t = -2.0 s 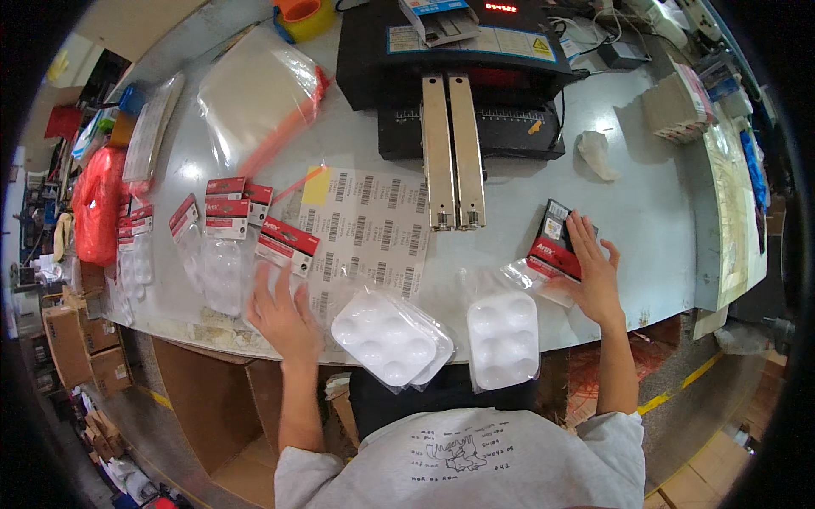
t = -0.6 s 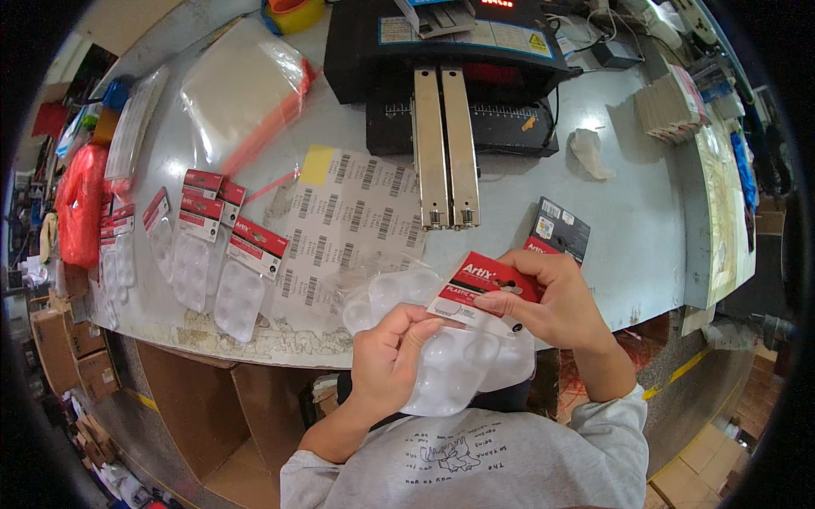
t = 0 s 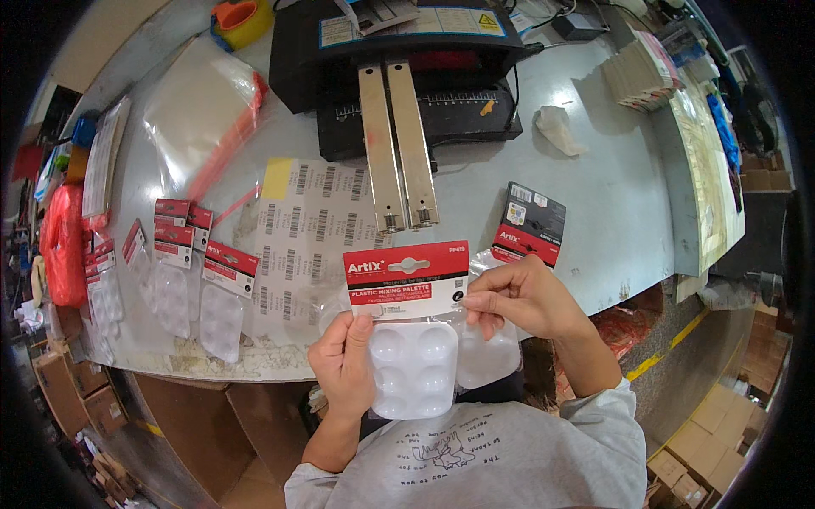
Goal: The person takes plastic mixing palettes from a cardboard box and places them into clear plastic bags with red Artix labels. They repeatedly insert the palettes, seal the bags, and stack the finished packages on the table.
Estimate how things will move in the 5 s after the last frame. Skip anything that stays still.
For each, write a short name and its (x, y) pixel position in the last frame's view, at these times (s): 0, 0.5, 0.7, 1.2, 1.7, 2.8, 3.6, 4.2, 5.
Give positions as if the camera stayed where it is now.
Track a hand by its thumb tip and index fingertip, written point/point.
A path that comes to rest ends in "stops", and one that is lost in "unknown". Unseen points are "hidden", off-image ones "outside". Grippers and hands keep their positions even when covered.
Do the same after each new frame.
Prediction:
white palette in clear bag: (414, 368) (410, 373) (415, 371) (410, 303) (249, 298) (251, 320) stops
red Artix header card: (406, 280) (403, 284) (402, 281) (390, 209) (218, 238) (221, 260) stops
white palette in clear bag: hidden hidden hidden hidden (400, 308) (402, 365) (424, 368) (432, 373) (413, 368)
red Artix header card: (530, 227) (530, 227) (530, 227) (530, 227) (530, 227) (537, 235) (477, 293) (454, 299) (405, 288)
left hand: (360, 316)/(375, 316) (356, 321)/(371, 323) (357, 305)/(368, 318) (354, 239)/(366, 258) (206, 272)/(180, 255) (374, 336)/(375, 323) (383, 337)/(392, 330) (409, 333)/(417, 332) (359, 321)/(372, 319)
right hand: (468, 304)/(466, 314) (468, 314)/(462, 328) (462, 299)/(463, 317) (449, 229)/(442, 244) (504, 271)/(533, 188) (515, 272)/(522, 225) (468, 312)/(475, 289) (446, 320)/(451, 285) (470, 306)/(467, 317)

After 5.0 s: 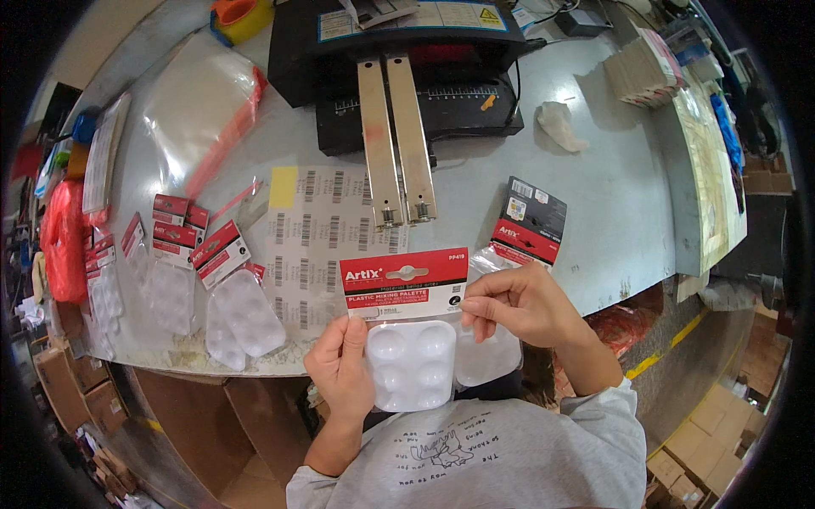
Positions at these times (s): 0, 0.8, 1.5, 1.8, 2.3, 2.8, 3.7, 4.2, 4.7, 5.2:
white palette in clear bag: (411, 364) (409, 298) (229, 309) stops
red Artix header card: (404, 284) (388, 206) (205, 250) stops
white palette in clear bag: hidden hidden (394, 343) (394, 343) (394, 343) (394, 343) (393, 328) (430, 359) (418, 356) (407, 299)
red Artix header card: (528, 225) (528, 225) (528, 225) (528, 225) (528, 225) (528, 225) (551, 207) (446, 288) (418, 276) (385, 207)
sheet of barcode stickers: (331, 242) (331, 242) (347, 232) (384, 237) (431, 199) (429, 196) (414, 186) stops
left hand: (357, 317)/(370, 315) (357, 242)/(369, 257) (329, 261)/(346, 226) (357, 261)/(382, 232) (366, 219)/(374, 190) (373, 202)/(372, 173) (362, 302)/(361, 299) (411, 320)/(412, 322) (372, 304)/(385, 317) (353, 239)/(363, 263)
right hand: (468, 303)/(465, 314) (447, 221)/(443, 235) (507, 269)/(539, 191) (506, 265)/(538, 190) (506, 262)/(535, 190) (510, 263)/(535, 190) (542, 220)/(549, 191) (451, 321)/(464, 286) (477, 303)/(468, 312) (447, 226)/(445, 243)

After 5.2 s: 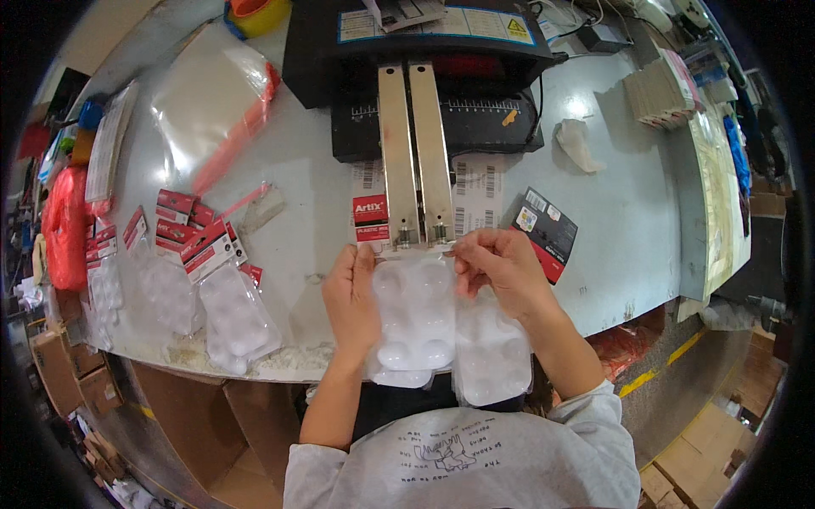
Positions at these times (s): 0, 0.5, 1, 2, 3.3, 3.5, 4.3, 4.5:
white palette in clear bag: (415, 314) (416, 310) (282, 317) (275, 305) stops
red Artix header card: (400, 221) (401, 219) (246, 244) (234, 251) stops
white palette in clear bag: hidden hidden (404, 338) (417, 380) (461, 398) (468, 395) hidden hidden
left hand: (364, 250)/(372, 275) (360, 243)/(368, 270) (228, 274)/(232, 258) (396, 343)/(407, 330) (470, 369)/(462, 365) (471, 369)/(463, 370) (518, 396)/(512, 391) (523, 375)/(523, 371)
right hand: (461, 243)/(457, 260) (462, 244)/(461, 261) (549, 235)/(574, 192) (506, 267)/(540, 196) (527, 265)/(572, 189) (550, 228)/(578, 187) (569, 227)/(573, 212) (545, 229)/(560, 203)

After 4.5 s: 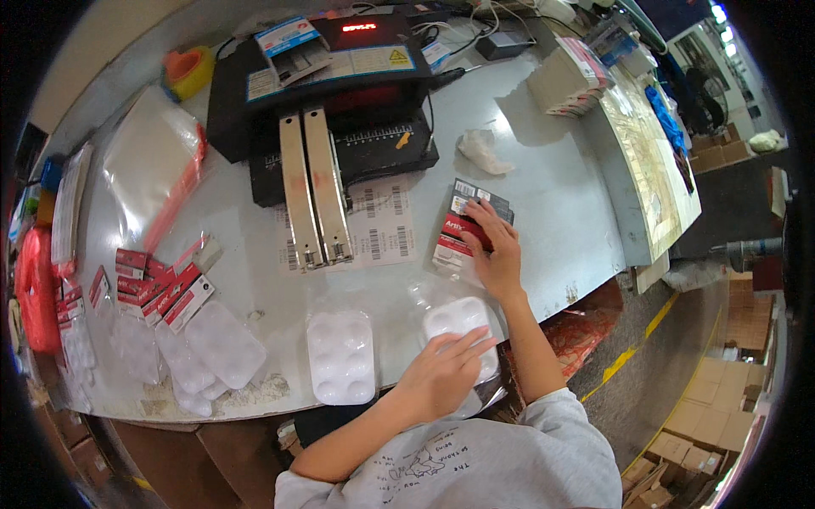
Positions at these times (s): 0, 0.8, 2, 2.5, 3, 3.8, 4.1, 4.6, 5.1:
white palette in clear bag: hidden (378, 409) (366, 394) (356, 392) (349, 328) (226, 342) stops
red Artix header card: (469, 229) (469, 231) (361, 323) (340, 319) (320, 251) (194, 288) stops
white palette in clear bag: (341, 356) (341, 356) (341, 356) (341, 356) (341, 356) (320, 358) (383, 376) (374, 390) (383, 389)
red Artix header card: hidden hidden (445, 230) (445, 230) (445, 230) (445, 230) (456, 220) (333, 332) (351, 334)
left hand: (469, 376)/(469, 372) (349, 360)/(362, 361) (320, 350)/(329, 358) (296, 349)/(311, 361) (291, 275)/(302, 297) (377, 325)/(356, 326) (336, 338)/(340, 338) (360, 356)/(364, 353) (360, 360)/(361, 355)
right hand: (463, 235)/(471, 208) (454, 251)/(477, 199) (393, 314)/(404, 300) (397, 336)/(398, 347) (375, 256)/(372, 268) (449, 265)/(475, 184) (458, 237)/(482, 195) (373, 340)/(391, 313) (378, 351)/(404, 320)

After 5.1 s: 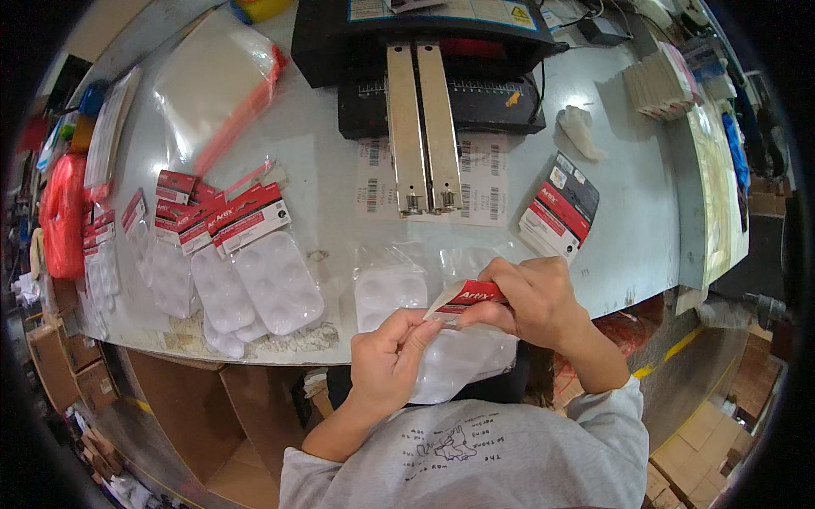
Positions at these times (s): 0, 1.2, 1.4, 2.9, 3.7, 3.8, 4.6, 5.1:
white palette in clear bag: (456, 360) (422, 328) (425, 330) (277, 286) (248, 357) (273, 308) (170, 283) (170, 283)
red Artix header card: (469, 300) (415, 242) (417, 239) (242, 221) (207, 285) (233, 240) (159, 228) (159, 228)
white palette in clear bag: (388, 293) (388, 293) (388, 293) (388, 293) (388, 293) (388, 293) (388, 293) (415, 370)
red Artix header card: (560, 207) (560, 207) (560, 207) (560, 207) (560, 207) (560, 207) (560, 207) (562, 250)
left hand: (434, 323)/(433, 317) (372, 259)/(378, 279) (369, 264)/(382, 283) (216, 251)/(214, 256) outside (300, 281)/(277, 247) (248, 285)/(227, 282) (399, 329)/(391, 313)
right hand: (458, 318)/(492, 289) (468, 260)/(463, 273) (477, 261)/(467, 269) (557, 215)/(554, 214) (621, 447)/(618, 439) (576, 254)/(597, 238) (543, 236)/(578, 167) (543, 279)/(561, 230)

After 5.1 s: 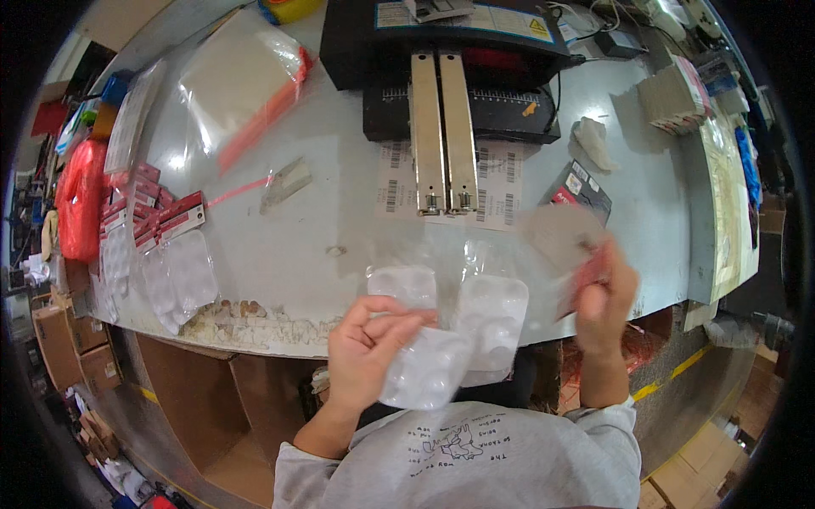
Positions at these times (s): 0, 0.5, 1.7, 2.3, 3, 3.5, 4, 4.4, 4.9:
white palette in clear bag: (424, 366) (451, 355) (433, 361) (436, 285) (239, 276) stops
red Artix header card: (570, 252) (476, 296) (438, 277) (423, 196) (233, 215) stops
white palette in clear bag: (492, 321) (492, 321) (492, 321) (492, 321) (492, 321) (489, 324) (469, 350) (467, 357) (436, 349)
red Artix header card: (579, 193) (579, 193) (579, 193) (579, 193) (579, 193) (581, 208) (493, 276) (482, 285) (450, 263)
left hand: (411, 325)/(405, 309) (435, 316)/(441, 316) (386, 290)/(399, 299) (385, 223)/(394, 243) (468, 282)/(450, 273) (463, 277)/(452, 276) (453, 311)/(456, 300) (446, 314)/(444, 310) (385, 300)/(396, 306)
right hand: (552, 282)/(571, 236) (470, 305)/(481, 283) (494, 302)/(490, 314) (478, 222)/(470, 232) (551, 248)/(585, 175) (553, 225)/(585, 185) (477, 287)/(504, 273) (471, 303)/(494, 284) (499, 306)/(490, 311)

